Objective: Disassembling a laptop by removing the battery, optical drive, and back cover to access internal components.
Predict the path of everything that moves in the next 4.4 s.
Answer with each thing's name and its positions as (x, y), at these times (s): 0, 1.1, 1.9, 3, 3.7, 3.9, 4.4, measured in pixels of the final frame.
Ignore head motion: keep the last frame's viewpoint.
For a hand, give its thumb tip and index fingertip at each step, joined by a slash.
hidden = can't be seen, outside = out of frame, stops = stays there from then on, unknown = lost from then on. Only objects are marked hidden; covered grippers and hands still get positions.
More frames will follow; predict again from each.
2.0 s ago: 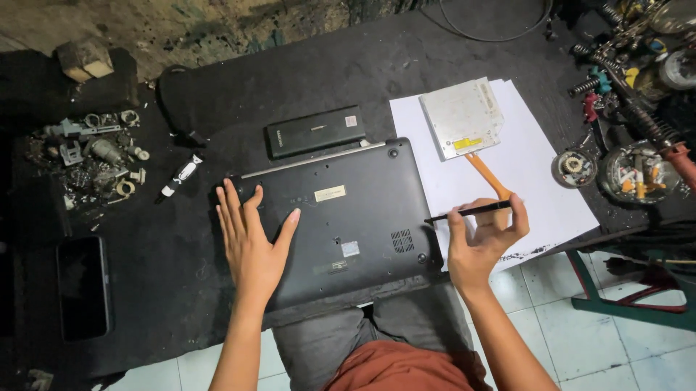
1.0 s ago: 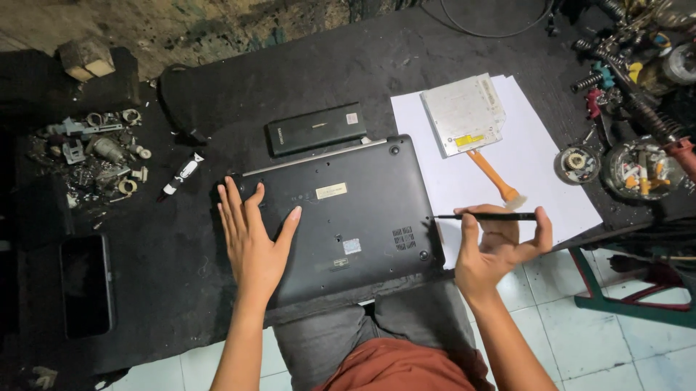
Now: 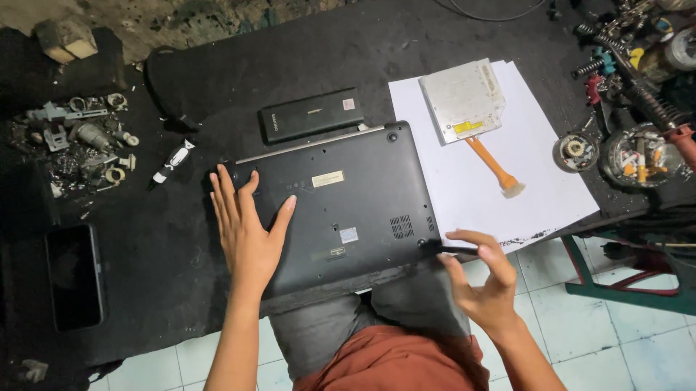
black precision screwdriver: (459, 251) (421, 258) (401, 266) (339, 233) (327, 232) (323, 262) (314, 286)
left hand: (291, 201)/(255, 174) (289, 202)/(255, 175) (286, 202)/(254, 175) (287, 201)/(253, 176) (287, 202)/(253, 176) (282, 201)/(252, 174) (273, 216)/(236, 170)
right hand: (445, 256)/(481, 249) (410, 264)/(442, 257) (400, 268)/(409, 269) (330, 240)/(331, 229) (327, 239)/(327, 221) (318, 273)/(331, 243) (319, 286)/(305, 291)

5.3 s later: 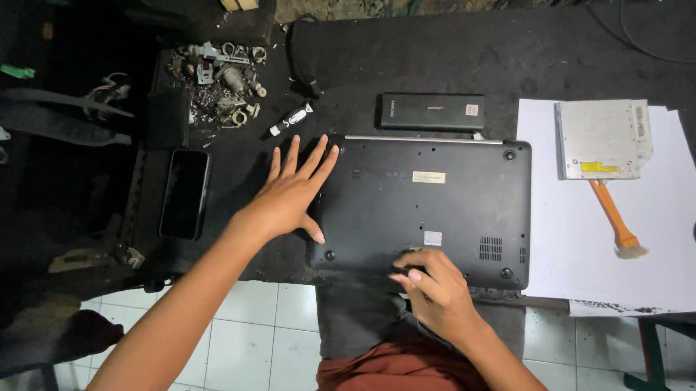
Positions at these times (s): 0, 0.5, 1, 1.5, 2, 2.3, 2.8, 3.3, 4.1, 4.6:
black precision screwdriver: (405, 272) (339, 251) (317, 261) (314, 261) (317, 250) (324, 177) (309, 205) (310, 199) (445, 214) (431, 224)
right hand: (398, 274)/(414, 272) (336, 262)/(351, 235) (323, 264)/(303, 266) (343, 268)/(297, 266) (316, 262)/(303, 242) (326, 193)/(330, 151) (320, 207)/(300, 192) (322, 204)/(294, 189) (435, 223)/(469, 188) (421, 235)/(432, 218)

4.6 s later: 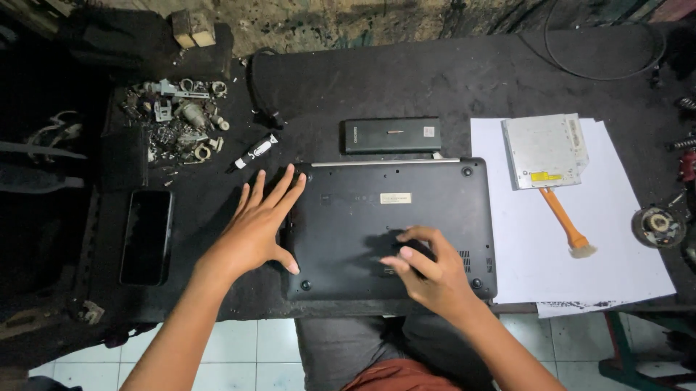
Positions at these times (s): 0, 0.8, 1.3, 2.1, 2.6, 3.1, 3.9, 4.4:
black precision screwdriver: (400, 248) (427, 146) (411, 158) (422, 157) (529, 144) (502, 148) (507, 147) (511, 144)
right hand: (392, 258)/(399, 243) (415, 160)/(452, 119) (402, 169)/(418, 140) (410, 166)/(442, 135) (499, 155)/(572, 121) (483, 158)/(529, 120) (494, 160)/(540, 126) (496, 156)/(548, 120)

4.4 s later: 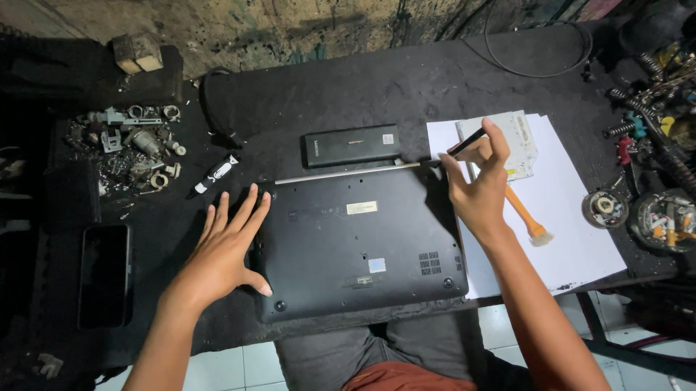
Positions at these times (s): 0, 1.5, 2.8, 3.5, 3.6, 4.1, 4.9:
black precision screwdriver: (462, 146) (343, 152) (266, 149) (252, 174) (251, 172) (249, 176) (256, 174)
left hand: (264, 301)/(268, 199) (265, 300)/(269, 197) (264, 299)/(271, 214) stops
right hand: (451, 158)/(492, 121) (330, 173)/(358, 120) (262, 167)/(269, 118) (259, 186)/(239, 158) (258, 183)/(238, 154) (259, 184)/(235, 152) (265, 187)/(250, 151)

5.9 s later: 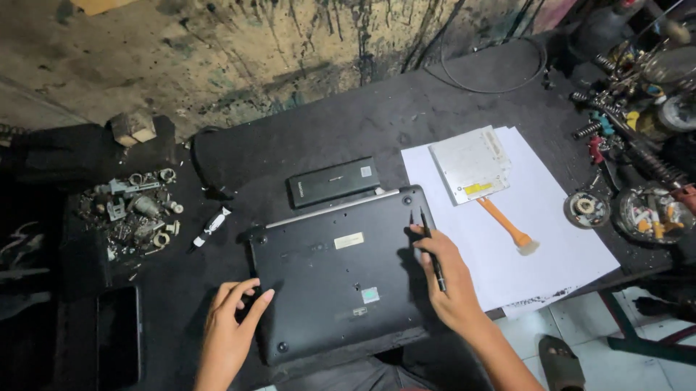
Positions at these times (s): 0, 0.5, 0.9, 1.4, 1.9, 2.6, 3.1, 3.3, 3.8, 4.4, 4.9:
black precision screwdriver: (433, 254) (422, 254) (453, 264) (503, 242) (492, 240) (486, 238) (487, 240) (479, 244) (459, 241) (463, 239) (468, 239)
dark gray laptop back cover: (348, 274) (350, 275) (348, 277) (306, 99) (326, 71) (318, 61) (318, 70) stops
left hand: (268, 296)/(261, 283) (265, 291)/(261, 286) (261, 292)/(261, 278) (176, 146)/(190, 144) (208, 92)/(246, 107) (213, 94)/(242, 120) (211, 123)/(209, 125) (257, 194)/(267, 194) (322, 192)/(323, 175) (356, 172)/(348, 171) (409, 172)/(405, 166)
right hand: (425, 257)/(414, 246) (416, 257)/(404, 255) (444, 258)/(427, 244) (497, 239)/(481, 230) (485, 235)/(470, 229) (479, 236)/(465, 230) (478, 238)/(464, 230) (468, 238)/(459, 232) (435, 247)/(442, 230) (444, 241)/(446, 229) (460, 241)/(452, 227)

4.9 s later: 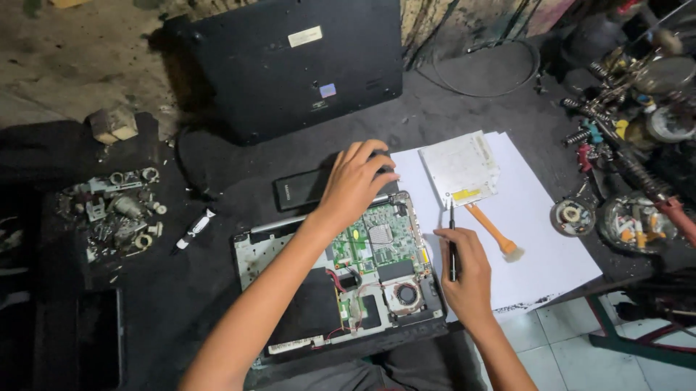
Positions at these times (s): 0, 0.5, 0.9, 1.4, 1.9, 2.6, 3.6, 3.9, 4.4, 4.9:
black precision screwdriver: (452, 245) (460, 254) (458, 279) (355, 271) (350, 272) (354, 279) (450, 247) stops
black laptop battery with red wires: (307, 307) (307, 307) (307, 307) (307, 307) (307, 307) (301, 307) (319, 134) (318, 110) (316, 105) (312, 112)
left hand: (395, 176)/(391, 170) (300, 286)/(301, 273) (300, 285)/(300, 272) (298, 281)/(300, 274) (298, 281)/(301, 274) (301, 282)/(300, 275) (324, 111)/(326, 116) (324, 91)/(326, 89) (316, 94)/(313, 72) (377, 254)/(374, 247)
right hand: (445, 246)/(436, 233) (452, 252)/(441, 239) (455, 270)/(443, 272) (356, 276)/(358, 270) (356, 277)/(355, 268) (357, 280)/(355, 274) (452, 252)/(450, 242) (454, 252)/(450, 243) (455, 252)/(450, 243) (452, 247)/(451, 243)

